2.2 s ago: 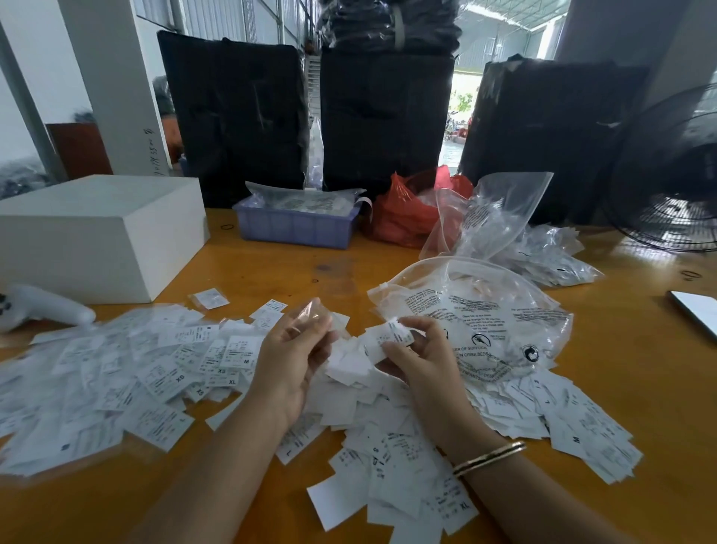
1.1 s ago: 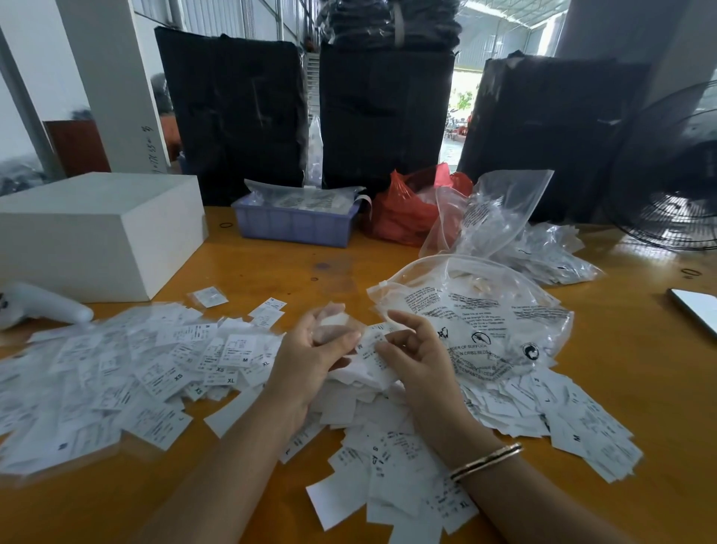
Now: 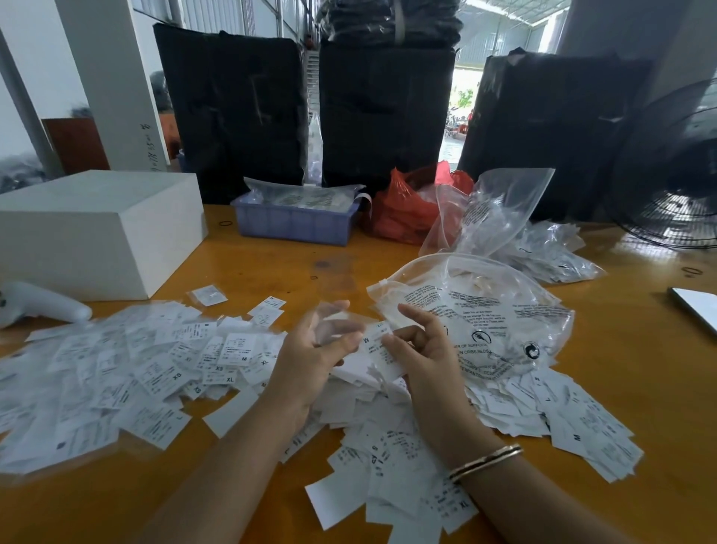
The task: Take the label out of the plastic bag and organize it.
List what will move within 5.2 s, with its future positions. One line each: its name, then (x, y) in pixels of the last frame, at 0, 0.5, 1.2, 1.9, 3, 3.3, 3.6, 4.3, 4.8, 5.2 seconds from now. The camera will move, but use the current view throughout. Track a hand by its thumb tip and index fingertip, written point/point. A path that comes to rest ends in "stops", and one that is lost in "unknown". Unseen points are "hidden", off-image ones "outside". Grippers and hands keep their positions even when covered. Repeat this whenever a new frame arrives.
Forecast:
small clear plastic bag: (338, 324) (337, 321) (316, 313) hidden hidden hidden hidden hidden hidden hidden
white printed label: (382, 349) (365, 340) (315, 316) hidden hidden hidden hidden hidden hidden hidden
small clear plastic bag: hidden hidden hidden hidden (363, 330) (334, 317) (316, 310) (352, 333) stops
white printed label: hidden hidden hidden hidden hidden hidden hidden (380, 334) (400, 321) (404, 322)
left hand: (365, 330)/(352, 304) (357, 323)/(339, 296) (321, 314)/(312, 296) (270, 335)/(255, 292) (345, 314)/(376, 346) (327, 321)/(331, 319) (325, 320)/(321, 303) (363, 330)/(362, 321) (360, 321)/(361, 325) (361, 322)/(361, 330)
right hand: (380, 337)/(394, 306) (378, 345)/(385, 310) (422, 296)/(419, 292) (461, 306)/(455, 313) (376, 327)/(379, 310) (367, 351)/(352, 329) (355, 366)/(342, 364) (364, 340)/(358, 348) (407, 323)/(403, 303) (401, 326)/(406, 302)

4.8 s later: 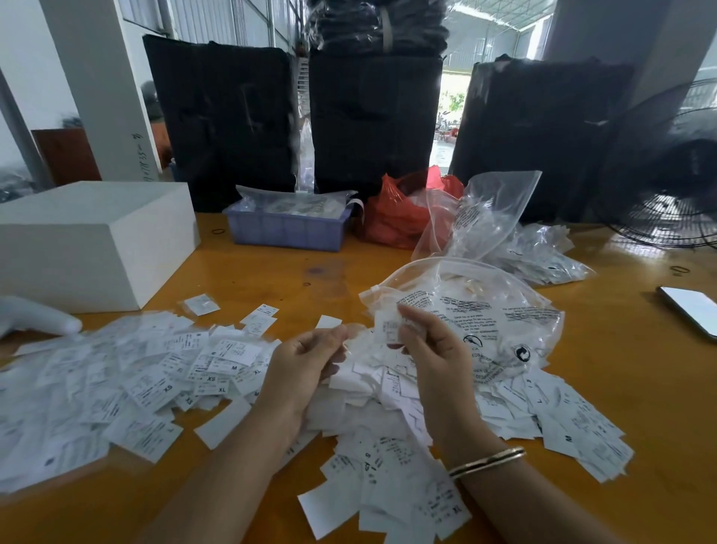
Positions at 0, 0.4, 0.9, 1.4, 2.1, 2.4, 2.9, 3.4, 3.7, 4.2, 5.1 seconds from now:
white printed label: (391, 326) (395, 328) (383, 344) (400, 330) (392, 338) (387, 336) (377, 350) (374, 354) (367, 340) (348, 351) hidden
left hand: (350, 328)/(352, 332) (352, 329)/(352, 336) (347, 329)/(355, 335) (343, 328)/(341, 329) (349, 336)/(345, 320) (350, 337)/(349, 321) (355, 335)/(355, 325) (358, 338)/(358, 328) (354, 337)/(352, 328) (353, 327)/(351, 320) (249, 342)/(260, 326)
right hand: (398, 328)/(393, 309) (392, 331)/(396, 308) (382, 340)/(381, 326) (400, 328)/(398, 312) (387, 332)/(387, 317) (385, 331)/(386, 316) (370, 345)/(370, 323) (368, 350)/(371, 320) (376, 340)/(381, 317) (357, 355)/(357, 347) (454, 315)/(452, 325)

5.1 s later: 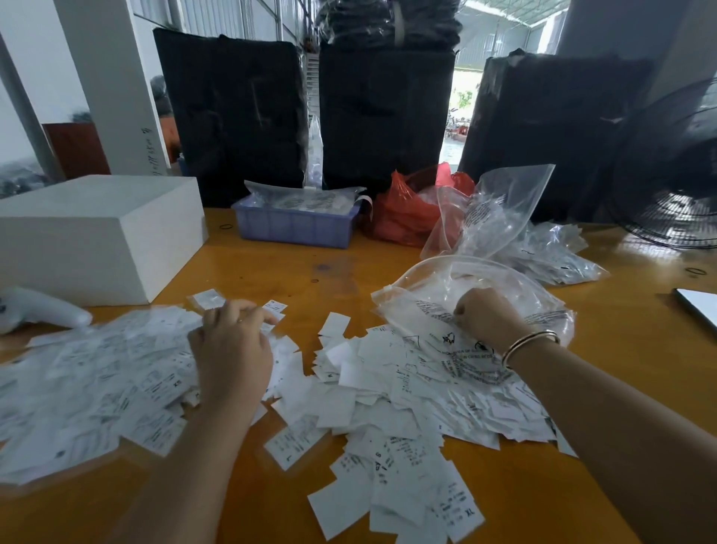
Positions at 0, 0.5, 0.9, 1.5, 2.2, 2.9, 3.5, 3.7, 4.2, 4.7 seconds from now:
small clear plastic bag: hidden hidden (419, 261) (358, 362) (308, 335) (319, 321) (347, 345) stops
white printed label: hidden hidden hidden hidden hidden (390, 345) (413, 303) (403, 313) (409, 310) (393, 329)
left hand: (258, 338)/(269, 323) (340, 353)/(357, 352) (351, 340)/(363, 340) (334, 312)/(361, 328) (313, 326)/(306, 311) (333, 319)/(324, 315) (374, 349)/(368, 345) (373, 348)/(367, 340) stops
right hand: (465, 314)/(462, 324) (482, 314)/(476, 322) (435, 268)/(437, 272) (383, 343)/(384, 339) (371, 357)/(349, 357) (398, 342)/(401, 325) (428, 313)/(435, 310) (416, 315)/(428, 318) (424, 312)/(437, 316) (408, 327)/(417, 328)

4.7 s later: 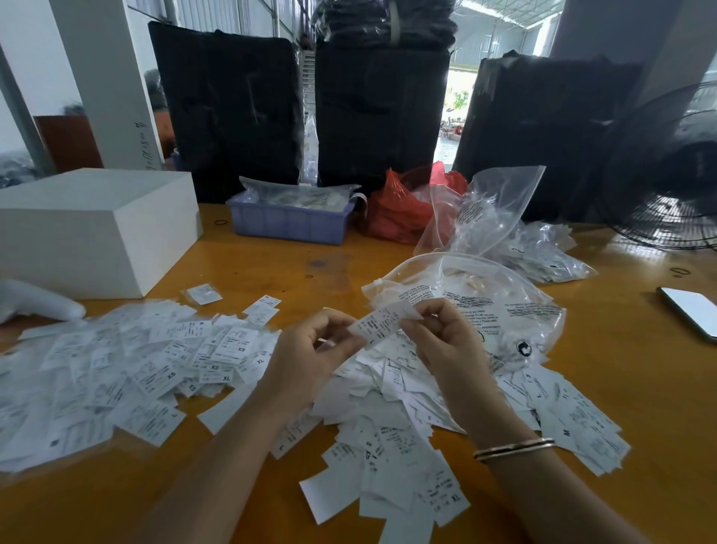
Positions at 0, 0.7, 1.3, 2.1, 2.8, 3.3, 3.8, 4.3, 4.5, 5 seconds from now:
small clear plastic bag: (339, 337) (338, 332) (338, 333) (344, 336) (346, 326) (344, 325) (342, 326) (354, 343) (357, 345) (260, 316)
white printed label: (384, 322) (391, 320) (383, 332) (395, 335) (402, 327) (404, 325) (401, 326) (382, 338) (368, 340) (264, 318)
left hand: (365, 339)/(360, 329) (353, 322)/(354, 317) (350, 325)/(359, 321) (356, 323)/(362, 332) (363, 328)/(363, 314) (359, 321)/(359, 316) (357, 321)/(357, 307) (366, 336)/(369, 329) (364, 333)/(366, 325) (262, 301)/(255, 292)
right hand: (400, 321)/(407, 321) (405, 320)/(409, 318) (393, 333)/(395, 326) (378, 342)/(379, 350) (386, 327)/(390, 343) (392, 324)/(385, 340) (390, 324)/(385, 332) (369, 339)/(368, 349) (386, 328)/(387, 332) (408, 347)/(396, 301)

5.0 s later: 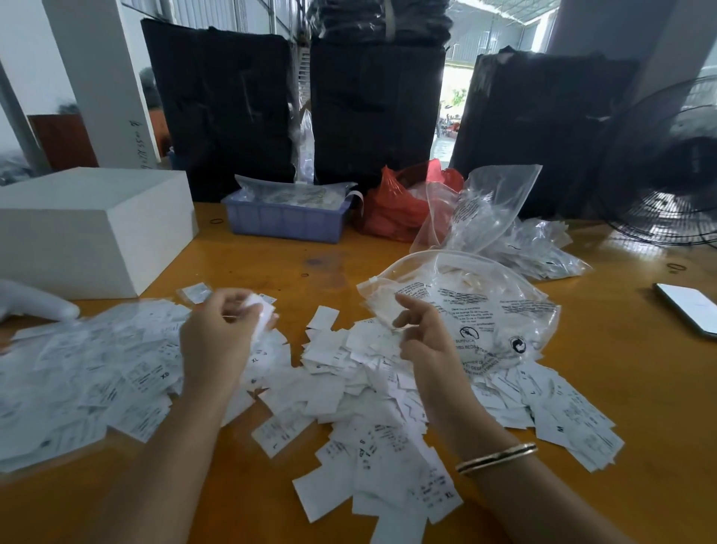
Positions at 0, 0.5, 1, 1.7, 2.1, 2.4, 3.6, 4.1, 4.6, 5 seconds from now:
small clear plastic bag: hidden (365, 336) (309, 312) (311, 309) (323, 313) (324, 314) (327, 318) (329, 318) (343, 330) (344, 338)
white printed label: hidden hidden hidden (364, 334) (383, 313) (380, 319) (391, 306) (384, 319) (362, 330) (346, 339)
left hand: (256, 300)/(249, 291) (357, 327)/(357, 330) (307, 310)/(303, 298) (319, 313)/(325, 308) (339, 330)/(340, 307) (344, 330)/(343, 305) (343, 316)/(359, 322) (344, 318)/(359, 321) (357, 333)/(361, 328) (361, 334)/(350, 320)
right hand: (402, 345)/(390, 298) (372, 331)/(381, 305) (327, 359)/(313, 337) (374, 330)/(378, 335) (394, 318)/(398, 320) (388, 322)/(393, 324) (404, 304)/(406, 306) (394, 314)/(396, 316) (381, 324)/(383, 316) (377, 326)/(368, 334)

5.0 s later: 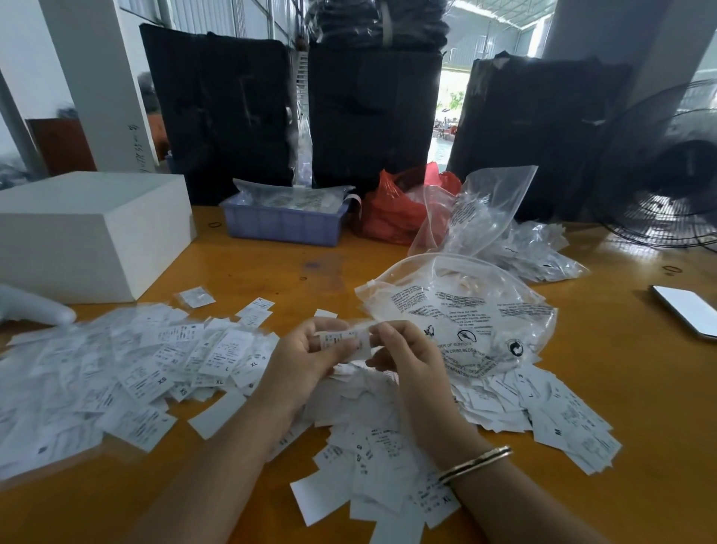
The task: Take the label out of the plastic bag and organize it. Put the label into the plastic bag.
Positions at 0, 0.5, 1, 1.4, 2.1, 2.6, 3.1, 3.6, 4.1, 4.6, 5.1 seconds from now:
small clear plastic bag: hidden hidden hidden (441, 273) (314, 307) (314, 310) (308, 315) (300, 317) (296, 320) (303, 328) (310, 327)
white XL size label: hidden hidden hidden hidden hidden hidden (355, 340) (347, 363) (360, 383) stops
left hand: (358, 338)/(347, 324) (326, 329)/(327, 312) (231, 339)/(237, 318) (313, 327)/(326, 323) (312, 320)/(312, 317) (315, 322)/(325, 322) (308, 328)/(316, 314) (317, 325)/(320, 318) (324, 326)/(321, 319) (324, 323)/(314, 307) (322, 316)/(324, 314)
right hand: (375, 330)/(366, 337) (367, 338)/(364, 315) (447, 314)/(456, 322) (441, 271)/(444, 294) (336, 361)/(331, 343) (343, 358)/(335, 357) (380, 336)/(383, 318) (360, 342)/(366, 337) (354, 344)/(366, 365) (376, 327)/(385, 331) (372, 329)/(356, 332)

